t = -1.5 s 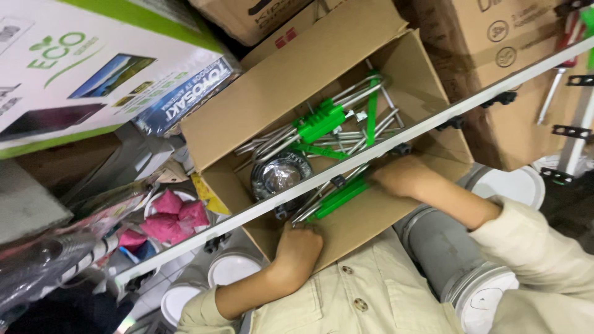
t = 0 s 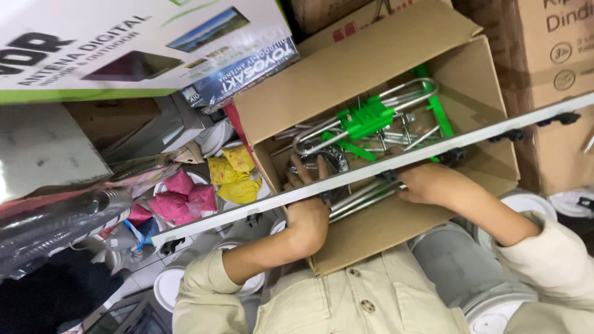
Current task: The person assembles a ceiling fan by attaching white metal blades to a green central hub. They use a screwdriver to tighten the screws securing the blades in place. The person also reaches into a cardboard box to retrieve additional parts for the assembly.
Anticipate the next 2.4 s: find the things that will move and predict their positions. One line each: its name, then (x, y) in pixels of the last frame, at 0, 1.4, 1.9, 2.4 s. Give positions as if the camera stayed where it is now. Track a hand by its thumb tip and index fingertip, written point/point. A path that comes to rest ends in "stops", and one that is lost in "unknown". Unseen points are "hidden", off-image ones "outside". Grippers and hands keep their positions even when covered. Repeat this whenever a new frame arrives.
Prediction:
long aluminum antenna boom with black clips: (376, 169) (392, 176) (412, 188) (421, 190)
green antenna hub with metal loop: (367, 119) (384, 142) (374, 121) (382, 134)
left hand: (316, 189)/(317, 156) (302, 196)/(312, 160) (319, 225)/(331, 190) (321, 237)/(328, 203)
right hand: (400, 190)/(384, 162) (374, 189)/(358, 154) (452, 238)/(433, 222) (433, 116)/(428, 115)

